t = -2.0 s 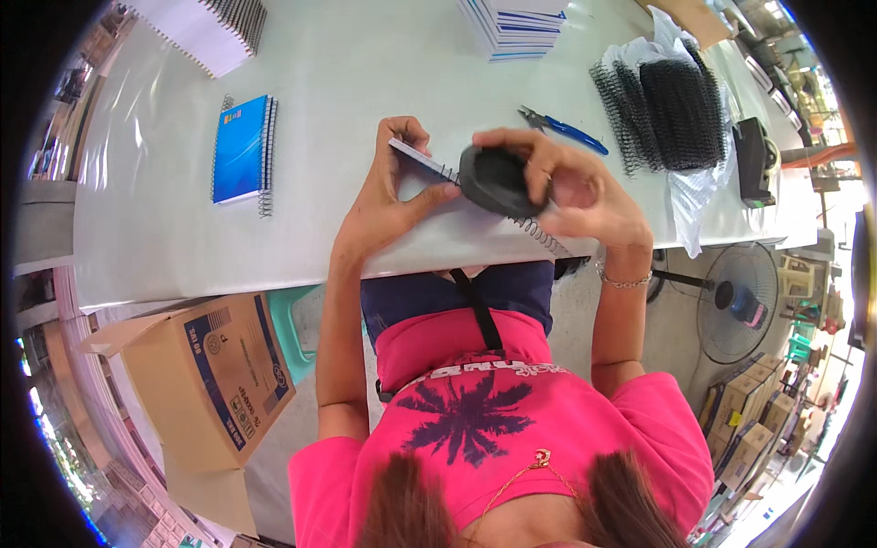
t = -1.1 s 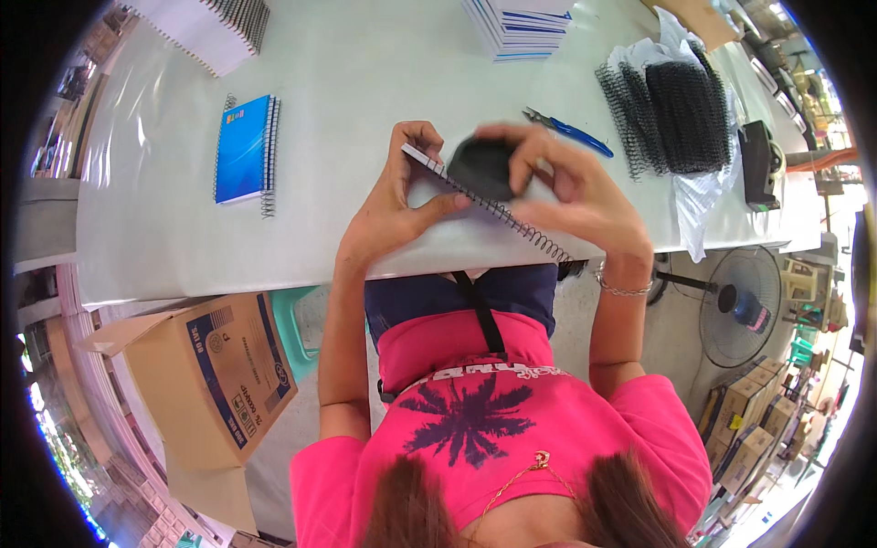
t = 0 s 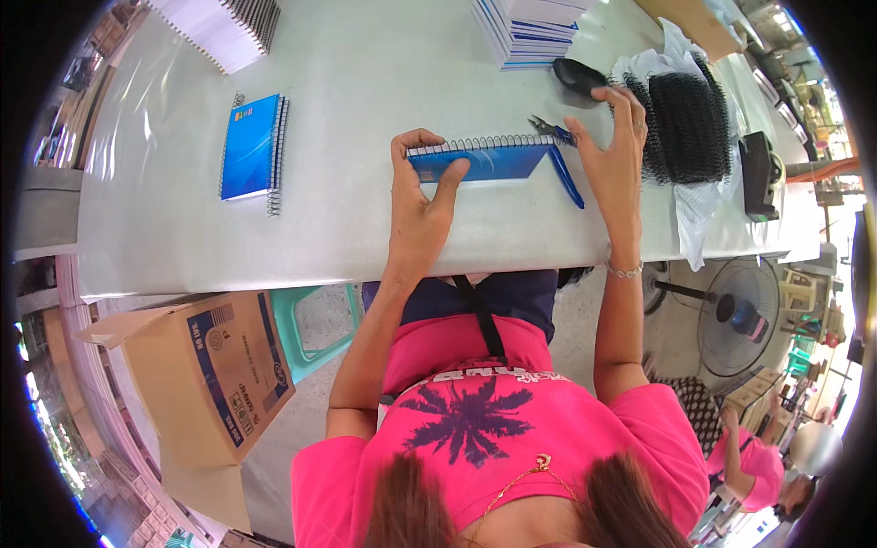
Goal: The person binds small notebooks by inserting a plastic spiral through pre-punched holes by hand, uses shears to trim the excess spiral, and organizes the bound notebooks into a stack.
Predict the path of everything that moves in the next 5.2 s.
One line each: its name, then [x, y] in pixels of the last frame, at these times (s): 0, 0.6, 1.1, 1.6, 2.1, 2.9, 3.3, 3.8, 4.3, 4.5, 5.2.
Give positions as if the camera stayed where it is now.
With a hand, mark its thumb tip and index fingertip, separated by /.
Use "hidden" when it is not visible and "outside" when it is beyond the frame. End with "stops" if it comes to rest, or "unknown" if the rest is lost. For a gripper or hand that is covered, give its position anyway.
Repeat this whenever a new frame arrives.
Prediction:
blue-handled shears: [559, 148] [606, 149] [501, 187] [479, 206] [467, 211] [573, 151] [539, 150] [578, 151] stops
small blue notebook: [480, 162] [485, 161] [487, 169] [489, 170] [491, 170] [255, 104] [193, 153] [240, 147] [239, 151] [249, 144] [252, 138]
black spiral coil: [491, 142] [499, 138] [492, 131] [496, 143] [494, 140] hidden hidden [209, 130] [220, 131] stops
left hand: [467, 161]/[437, 134] [458, 159]/[445, 131] [460, 164]/[452, 135] [452, 170]/[453, 150] [444, 180]/[452, 149] [224, 150]/[205, 135] [189, 201]/[163, 178] [209, 164]/[197, 165] [210, 178]/[208, 175] [214, 172]/[214, 167] [262, 74]/[255, 54]
right hand: [567, 126]/[588, 99] [583, 166]/[615, 138] [490, 224]/[522, 170] [477, 240]/[503, 185] [465, 247]/[488, 196] [559, 168]/[586, 144] [531, 167]/[553, 138] [573, 170]/[599, 142] [694, 54]/[686, 44] outside outside

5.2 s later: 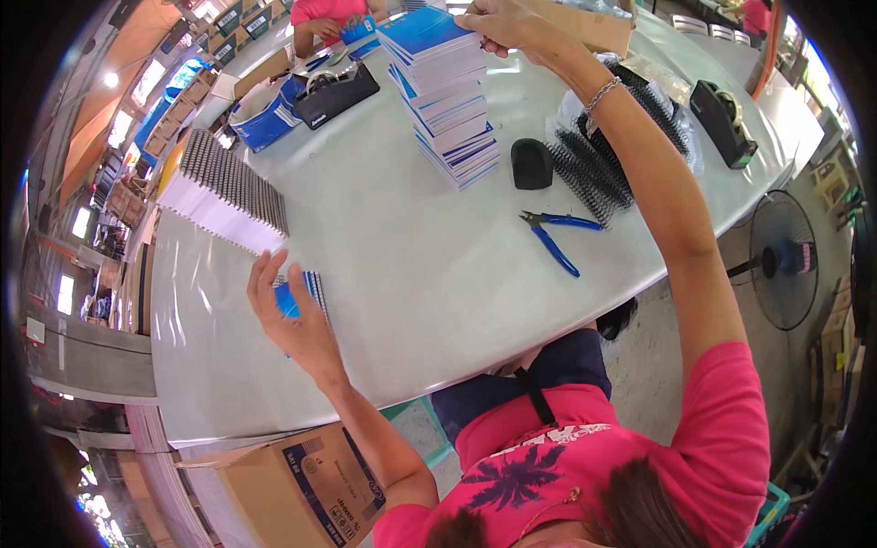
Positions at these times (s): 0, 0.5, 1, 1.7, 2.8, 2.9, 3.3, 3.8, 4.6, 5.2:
small blue notebook: [425, 32] [422, 26] [425, 20] [437, 242] [439, 278] [438, 278] [441, 276] [441, 276] [439, 274] [432, 273]
black spiral coil: hidden hidden hidden hidden [655, 120] [637, 123] [518, 240] [514, 244] [523, 241] [523, 240]
left hand: [290, 270]/[279, 257] [377, 216]/[369, 198] [397, 234]/[392, 217] [419, 252]/[417, 221] [471, 276]/[455, 265] [485, 271]/[454, 263] [493, 260]/[455, 259] [491, 261]/[457, 258] [479, 260]/[455, 256] [452, 265]/[407, 257]
right hand: [450, 15]/[471, 34] [452, 15]/[472, 29] [453, 16]/[470, 23] [471, 219]/[439, 207] [645, 123]/[647, 109] [623, 127]/[624, 110] [517, 248]/[501, 235] [514, 245]/[503, 239] [494, 252]/[495, 240] [478, 258]/[482, 249]

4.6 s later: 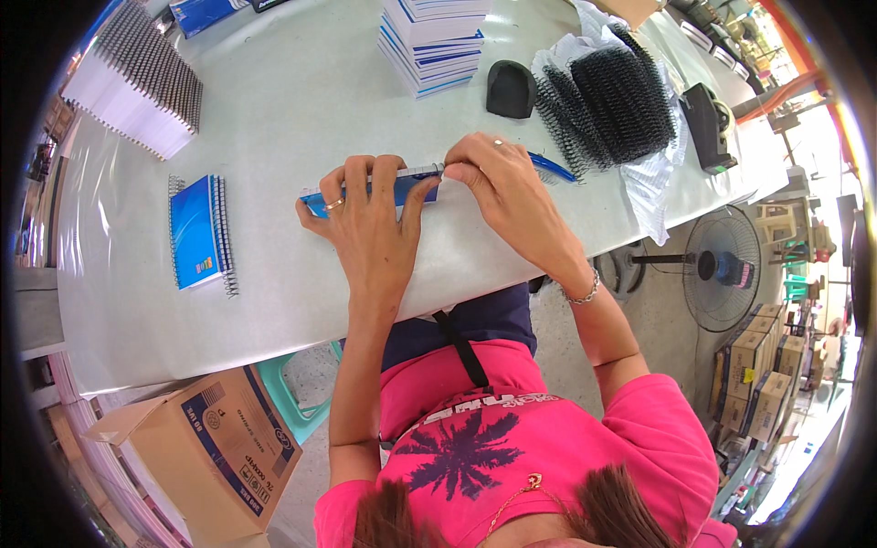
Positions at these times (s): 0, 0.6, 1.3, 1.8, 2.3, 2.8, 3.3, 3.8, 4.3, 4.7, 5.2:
black rubber pad: [510, 89] [510, 89] [500, 94] [476, 124] [447, 190] [444, 188] [438, 190] [424, 195] [404, 161] [392, 187] [456, 124]
blue-handled shears: [548, 166] [548, 166] [548, 166] [548, 166] [548, 166] [548, 166] [548, 166] [548, 166] [548, 166] [548, 166] [506, 176]
small blue notebook: [373, 192] [366, 189] [363, 209] [365, 209] [364, 208] [367, 207] [371, 212] [376, 214] [375, 211] [383, 218] [389, 195]
black spiral coil: [491, 171] [490, 171] [477, 209] [485, 212] [455, 224] [448, 232] [443, 223] [419, 230] [407, 213] [393, 228] [393, 178]
left hand: [426, 182]/[398, 173] [393, 184]/[337, 165] [406, 216]/[331, 187] [409, 216]/[333, 186] [407, 218]/[333, 185] [402, 217]/[334, 183] [404, 222]/[303, 164] [410, 230]/[318, 164] [414, 230]/[326, 163] [413, 225]/[331, 163] [360, 192]/[344, 184]
right hand: [452, 176]/[455, 161] [429, 180]/[435, 170] [500, 123]/[501, 92] [474, 159]/[473, 126] [453, 206]/[436, 179] [457, 224]/[437, 195] [450, 200]/[430, 185] [439, 233]/[409, 192] [413, 228]/[395, 177] [401, 221]/[382, 175] [506, 196]/[511, 158]

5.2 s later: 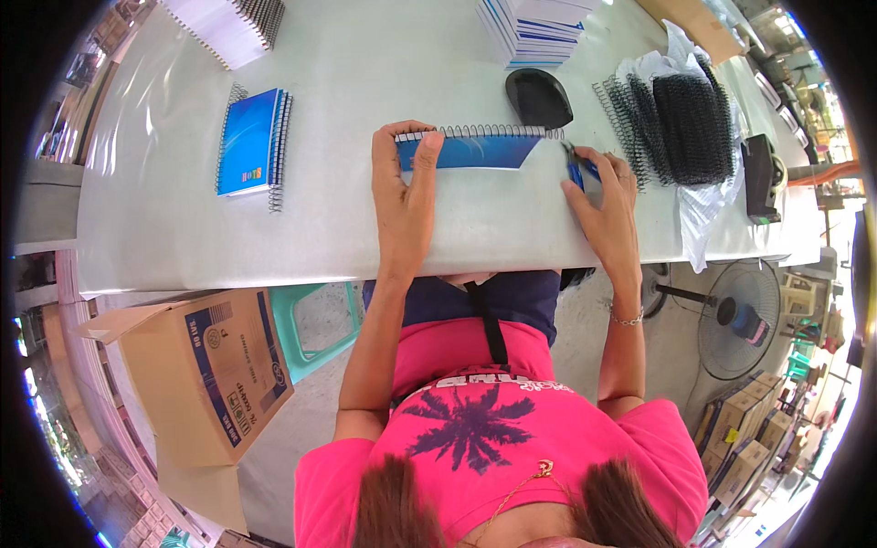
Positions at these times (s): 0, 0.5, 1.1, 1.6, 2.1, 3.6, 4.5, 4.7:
blue-handled shears: [577, 164] [464, 204] [458, 217] [609, 177] [636, 183] stops
small blue notebook: [466, 149] [471, 152] [478, 144] [230, 119] [248, 148] [251, 137] stops
small blue notebook: hidden hidden hidden hidden hidden [471, 122] [439, 148] [444, 149]
black spiral coil: [480, 132] [481, 132] [471, 126] [241, 86] [276, 142] stops
left hand: [441, 137]/[423, 127] [427, 153]/[426, 130] [418, 166]/[428, 133] [179, 94]/[206, 60] [271, 88]/[291, 87] [432, 111]/[451, 93] [505, 170]/[466, 139] [510, 167]/[470, 140]
right hand: [571, 184]/[584, 150] [463, 221]/[468, 174] [465, 182]/[442, 177] [610, 170]/[610, 150] [660, 121]/[660, 103] [658, 87]/[665, 56] [723, 143]/[732, 145] [733, 137]/[741, 140]

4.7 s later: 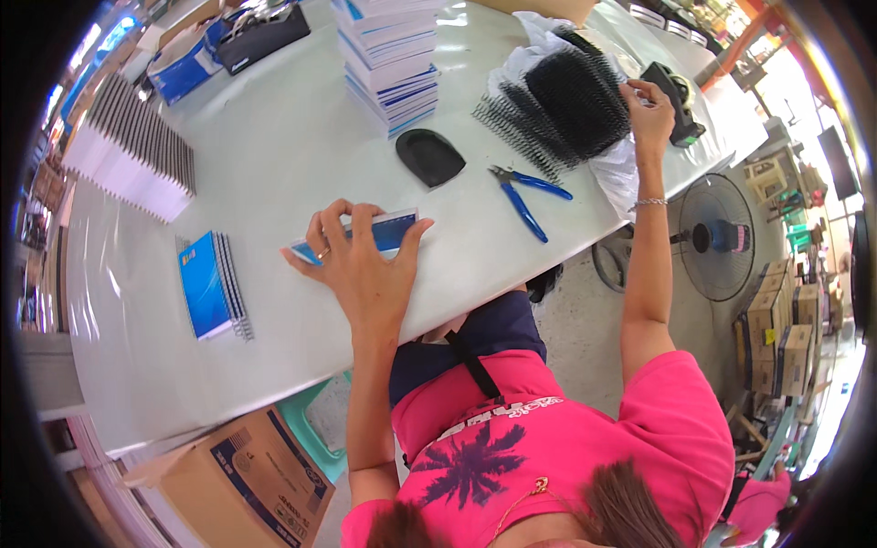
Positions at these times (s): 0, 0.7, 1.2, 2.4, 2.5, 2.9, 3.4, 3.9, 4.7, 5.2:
black rubber pad: [430, 156] [430, 156] [430, 156] [429, 159] [424, 169] [427, 185] [424, 188] [418, 209] [409, 208] [412, 225]
black spiral coil: [628, 90] [459, 197] [451, 204] [459, 207] [462, 220] [461, 232] [461, 235] [456, 246] [438, 245] [438, 248]
left hand: [420, 227]/[377, 219] [413, 225]/[378, 220] [412, 223]/[377, 221] [394, 234]/[332, 223] [388, 237]/[323, 225] [395, 242]/[318, 223] [393, 242]/[315, 221] [390, 245]/[323, 220] [392, 250]/[323, 220] [392, 251]/[317, 209]
right hand: [618, 84]/[627, 81] [445, 208]/[441, 190] [438, 213]/[430, 202] [438, 193]/[429, 148] [442, 210]/[429, 161] [459, 218]/[421, 194] [430, 225]/[422, 185] [442, 234]/[426, 215] [430, 237]/[423, 214] [459, 243]/[429, 228]

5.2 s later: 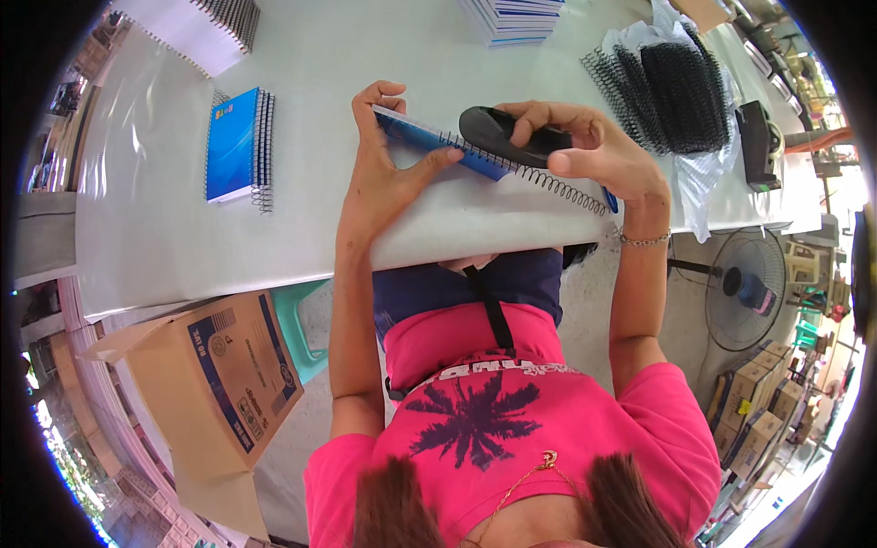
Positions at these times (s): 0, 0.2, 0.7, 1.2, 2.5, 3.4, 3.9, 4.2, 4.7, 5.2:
black rubber pad: [510, 136] [495, 124] [501, 120] [501, 109] [453, 114] [450, 117] [457, 117] [451, 118] [498, 88] [498, 88]
blue-handled shears: [610, 200] [610, 200] [610, 200] [610, 200] [610, 200] [610, 200] [610, 200] [610, 200] [602, 138] [566, 150]
small blue notebook: [441, 144] [441, 143] [455, 147] [462, 147] [460, 156] [461, 158] [468, 159] [467, 160] [470, 145] [469, 146]
black spiral coil: [526, 171] [523, 178] [530, 167] [531, 162] [507, 158] [505, 159] [497, 158] [490, 157] [485, 120] [483, 112]
left hand: [463, 159]/[393, 90] [462, 158]/[396, 93] [464, 158]/[403, 95] [460, 149]/[408, 100] [457, 156]/[412, 114] [423, 139]/[419, 94] [428, 143]/[425, 90] [429, 142]/[423, 88] [430, 137]/[424, 119] [427, 140]/[418, 126]
right hand: [558, 174]/[517, 148] [515, 170]/[505, 140] [512, 148]/[504, 133] [526, 122]/[503, 117] [474, 128]/[476, 124] [465, 123]/[466, 125] [478, 120]/[476, 118] [480, 116]/[473, 114] [580, 144]/[604, 119] [546, 183]/[571, 135]

